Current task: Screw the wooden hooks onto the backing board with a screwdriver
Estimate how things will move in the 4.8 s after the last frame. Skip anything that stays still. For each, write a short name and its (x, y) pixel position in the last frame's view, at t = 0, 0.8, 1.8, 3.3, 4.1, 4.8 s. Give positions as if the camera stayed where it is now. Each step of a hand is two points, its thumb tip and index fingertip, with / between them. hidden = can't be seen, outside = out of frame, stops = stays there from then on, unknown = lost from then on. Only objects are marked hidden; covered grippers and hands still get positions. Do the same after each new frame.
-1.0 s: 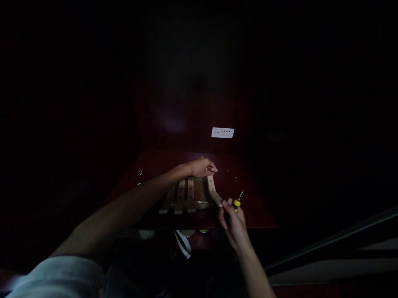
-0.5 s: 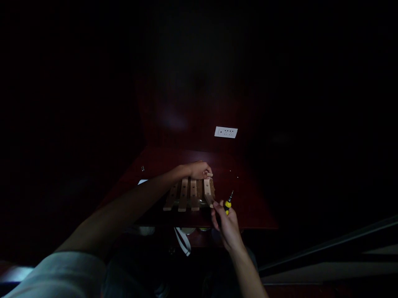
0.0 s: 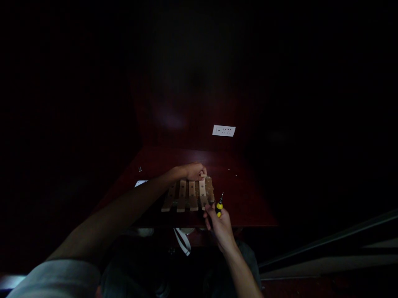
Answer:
yellow and black screwdriver: (220, 206) (222, 209) (232, 204) (216, 206) (220, 207) (223, 210)
curved wooden hook: (203, 193) (203, 194) (211, 190) (201, 192) stops
left hand: (202, 179)/(204, 179) (202, 181)/(206, 179) (210, 172)/(213, 172) (199, 180)/(201, 181) (204, 180)/(209, 178) (191, 165)/(195, 160)
right hand: (207, 205)/(210, 212) (212, 206)/(209, 216) (218, 202)/(221, 210) (206, 203)/(205, 211) (209, 203)/(210, 213) (215, 206)/(209, 214)

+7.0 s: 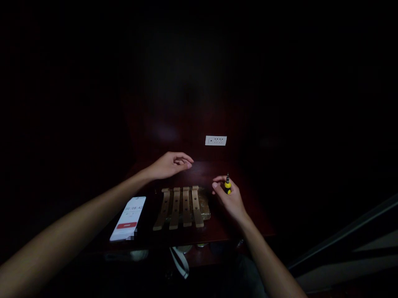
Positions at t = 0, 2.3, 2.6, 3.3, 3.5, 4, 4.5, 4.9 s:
yellow and black screwdriver: (228, 185) (202, 200) (203, 199) (204, 198) (209, 195) (210, 196) (212, 189) (205, 185)
curved wooden hook: (197, 205) hidden (199, 215) (197, 212) (197, 210) stops
right hand: (215, 186)/(215, 183) (199, 201)/(195, 199) (200, 200)/(195, 198) (202, 202)/(198, 195) (204, 198)/(203, 192) (208, 198)/(207, 197) (207, 193)/(205, 191) (201, 191)/(201, 191)

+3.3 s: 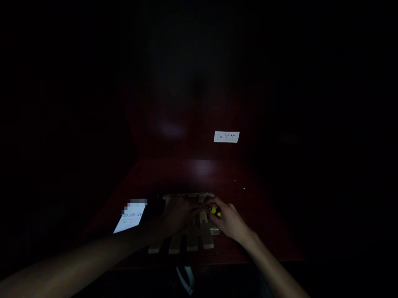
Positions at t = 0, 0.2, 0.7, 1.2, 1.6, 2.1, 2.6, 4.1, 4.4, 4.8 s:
yellow and black screwdriver: (214, 210) (220, 209) (222, 210) (225, 203) (216, 198) (211, 195) (209, 193) (207, 189) stops
right hand: (211, 215)/(206, 206) (214, 211)/(212, 203) (218, 214)/(218, 210) (219, 210)/(216, 204) (210, 207)/(210, 203) (204, 205)/(209, 211) (202, 202)/(208, 209) (201, 198)/(206, 207) stops

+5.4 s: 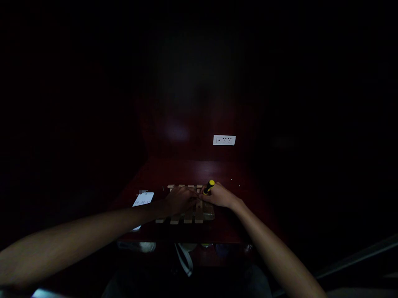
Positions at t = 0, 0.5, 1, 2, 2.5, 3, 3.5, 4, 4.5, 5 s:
yellow and black screwdriver: (209, 187) (207, 185) (208, 187) (209, 190) (208, 191) (208, 199) (217, 196) (238, 209) (243, 224) (245, 209)
curved wooden hook: (199, 205) (199, 205) (198, 205) (198, 205) (199, 206) (200, 206) (198, 205) (199, 205) (201, 203) (206, 202)
backing board with wooden hooks: (187, 207) (187, 207) (187, 207) (187, 207) (187, 207) (187, 207) (187, 207) (187, 207) (189, 206) (193, 214)
left hand: (196, 201)/(201, 199) (194, 202)/(200, 199) (187, 206)/(200, 201) (189, 204)/(202, 201) (188, 206)/(202, 202) (189, 205)/(202, 202) (195, 205)/(202, 201) (194, 186)/(199, 181) (180, 180)/(183, 195) (176, 200)/(178, 209)
right hand: (201, 195)/(200, 196) (201, 193)/(200, 195) (200, 194)/(199, 195) (202, 194)/(200, 196) (199, 195)/(196, 194) (201, 200)/(195, 198) (206, 196)/(202, 195) (220, 208)/(218, 206) (224, 216)/(222, 212) (227, 198)/(226, 195)

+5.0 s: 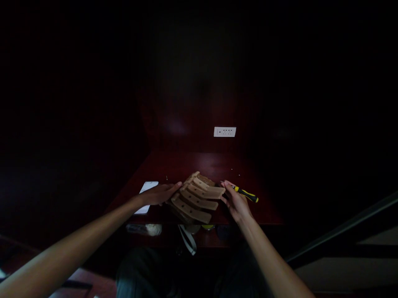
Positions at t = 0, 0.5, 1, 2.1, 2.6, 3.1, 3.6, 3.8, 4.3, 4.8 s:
yellow and black screwdriver: (244, 193) (238, 179) (233, 176) (221, 165) (215, 158) (229, 157) (224, 166) (224, 165) (211, 157) (207, 154)
left hand: (180, 186)/(182, 194) (187, 176)/(189, 169) (191, 170)/(197, 171) (190, 173)/(193, 168) (200, 163)/(201, 162) (198, 161)/(200, 160) (200, 158)/(202, 157) (201, 161)/(202, 160) stops
right hand: (226, 184)/(226, 181) (222, 172)/(222, 171) (218, 170)/(218, 169) (206, 167)/(204, 168) (202, 159)/(200, 161) (215, 160)/(217, 164) (214, 163)/(213, 168) (217, 158)/(211, 167) (203, 162)/(202, 164) (200, 160)/(200, 165)

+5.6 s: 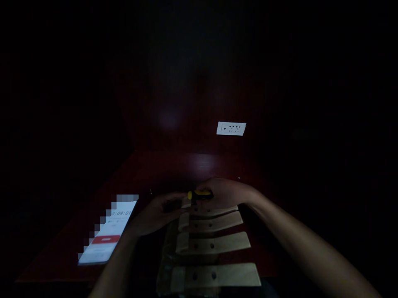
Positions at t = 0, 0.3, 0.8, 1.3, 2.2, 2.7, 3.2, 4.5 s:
yellow and black screwdriver: (200, 195) (200, 196) (197, 203) (197, 209) (195, 208) (197, 214) (198, 210) (196, 213)
curved wooden hook: (208, 210) (210, 212) (205, 214) (203, 214) (200, 212) stops
left hand: (185, 210)/(191, 196) (185, 209)/(192, 196) (183, 211)/(190, 195) (184, 215)/(191, 195) (184, 205)/(192, 201) (187, 204)/(194, 207) stops
right hand: (202, 207)/(200, 205) (202, 209)/(196, 208) (202, 209)/(196, 207) (201, 214)/(195, 210) (202, 214)/(198, 213) (208, 214)/(199, 214) (205, 211)/(201, 212) (207, 212)/(195, 213)

